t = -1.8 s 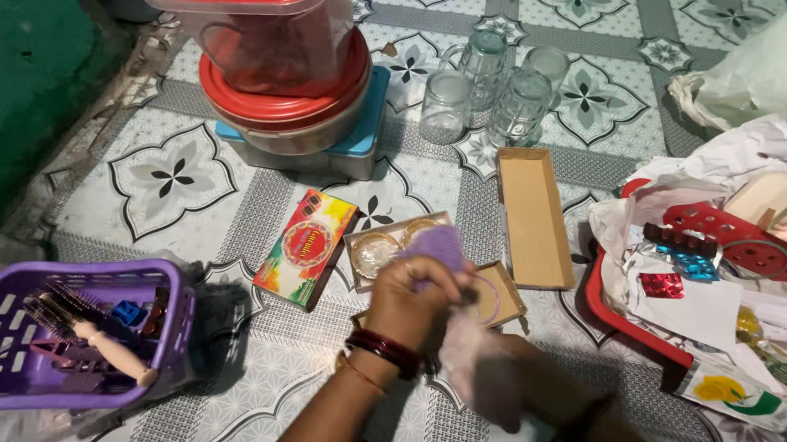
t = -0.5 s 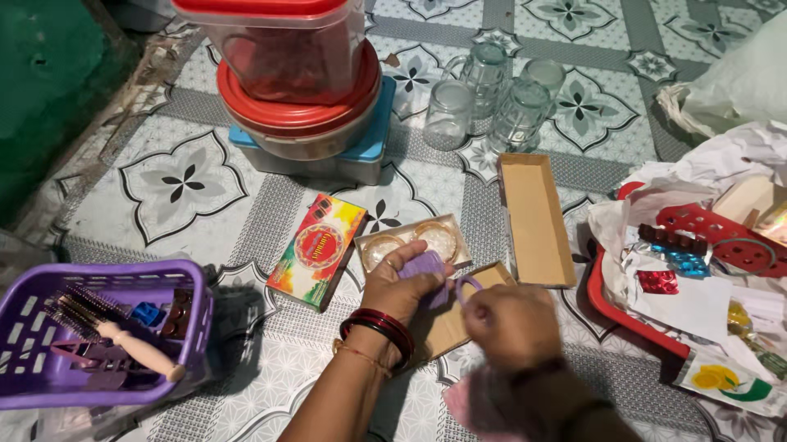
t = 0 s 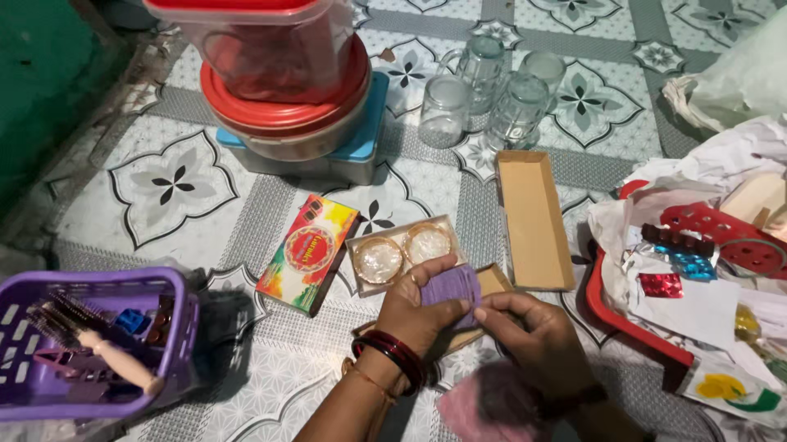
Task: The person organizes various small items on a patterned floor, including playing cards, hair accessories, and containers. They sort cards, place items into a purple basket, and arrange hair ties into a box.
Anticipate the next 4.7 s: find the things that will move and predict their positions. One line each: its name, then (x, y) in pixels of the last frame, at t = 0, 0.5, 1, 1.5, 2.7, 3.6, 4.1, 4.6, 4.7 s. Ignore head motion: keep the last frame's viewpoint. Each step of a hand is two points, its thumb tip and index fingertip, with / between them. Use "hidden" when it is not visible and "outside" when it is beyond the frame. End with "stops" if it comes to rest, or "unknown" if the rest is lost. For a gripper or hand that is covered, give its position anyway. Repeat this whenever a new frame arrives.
bunch of purple bangles: (450, 293) (450, 292) (450, 292) (450, 289) (452, 288) (434, 295) stops
left hand: (467, 305)/(460, 262) (466, 305)/(462, 264) (463, 304)/(461, 262) (456, 300)/(458, 255) (450, 298)/(454, 256) (451, 304)/(453, 280) stops
right hand: (485, 319)/(480, 314) (476, 317)/(469, 311) (476, 316)/(467, 313) (476, 313)/(466, 307) (477, 309)/(468, 310) (478, 312)/(487, 305) (471, 317)/(480, 305) stops

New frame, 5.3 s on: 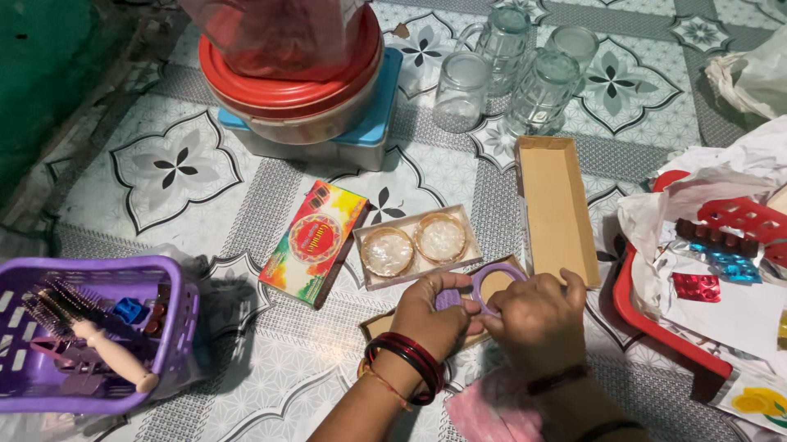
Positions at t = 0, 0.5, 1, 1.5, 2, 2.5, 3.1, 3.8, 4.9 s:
bunch of purple bangles: (448, 300) (448, 300) (449, 298) (450, 304) (458, 291) (462, 290) (464, 291) (466, 292) (474, 292)
left hand: (467, 311)/(470, 285) (470, 308)/(470, 286) (466, 308)/(468, 286) (440, 267)/(457, 250) (458, 308)/(469, 240) (469, 300)/(480, 241) (469, 299)/(481, 244) (468, 300)/(480, 245) (468, 321)/(487, 241)
right hand: (484, 318)/(497, 305) (485, 318)/(500, 304) (509, 310)/(500, 299) (515, 301)/(496, 288) (481, 310)/(470, 304) (483, 307)/(472, 308) (485, 308)/(476, 314) (487, 308)/(477, 313) (482, 314)/(465, 310)

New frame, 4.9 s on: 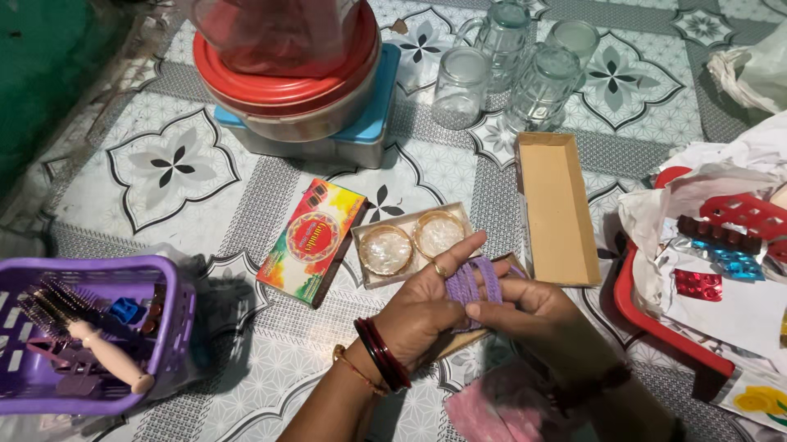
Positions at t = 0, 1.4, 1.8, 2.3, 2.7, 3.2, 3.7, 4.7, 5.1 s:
left hand: (466, 318)/(484, 237) (444, 298)/(450, 240) (438, 295)/(448, 248) (453, 302)/(458, 260) (458, 301)/(457, 260) (460, 299)/(457, 259) (465, 300)/(462, 254) (441, 371)/(421, 361) (438, 298)/(416, 271)
right hand: (480, 310)/(463, 307) (485, 295)/(460, 287) (485, 293)/(462, 288) (490, 294)/(465, 295) (484, 299)/(466, 300) (481, 306)/(462, 303) (482, 307)/(463, 305) (470, 330)/(463, 322) (461, 319)/(480, 323)

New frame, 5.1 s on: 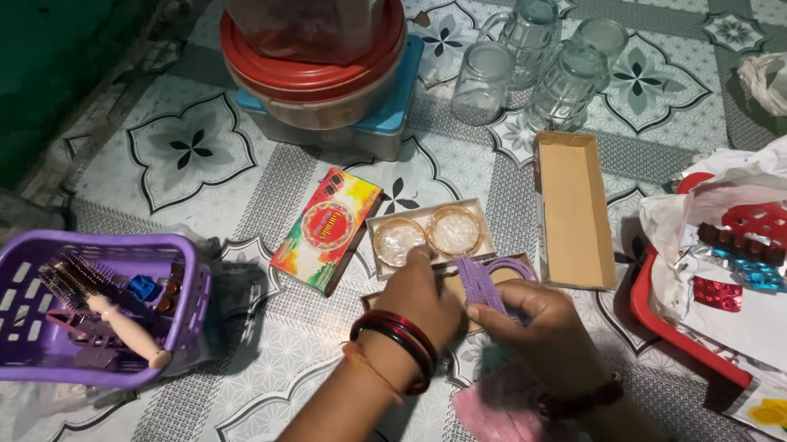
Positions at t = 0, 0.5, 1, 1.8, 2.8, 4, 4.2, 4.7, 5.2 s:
bunch of purple bangles: (480, 286) (472, 279) (488, 282) (499, 278) (450, 302) (454, 296) stops
left hand: (457, 293)/(435, 265) (473, 291)/(446, 249) (469, 296)/(460, 262) (467, 343)/(469, 334) (429, 295)/(423, 285) (443, 313)/(450, 307) (447, 311)/(453, 305) (440, 305)/(443, 301) (439, 314)/(439, 313)
right hand: (479, 315)/(497, 320) (482, 312)/(473, 319) (501, 297)/(494, 312) (506, 303)/(506, 299) (472, 329)/(461, 324) (532, 297)/(521, 289) (514, 303)/(501, 280) (499, 324)/(493, 271) (536, 304)/(515, 292)

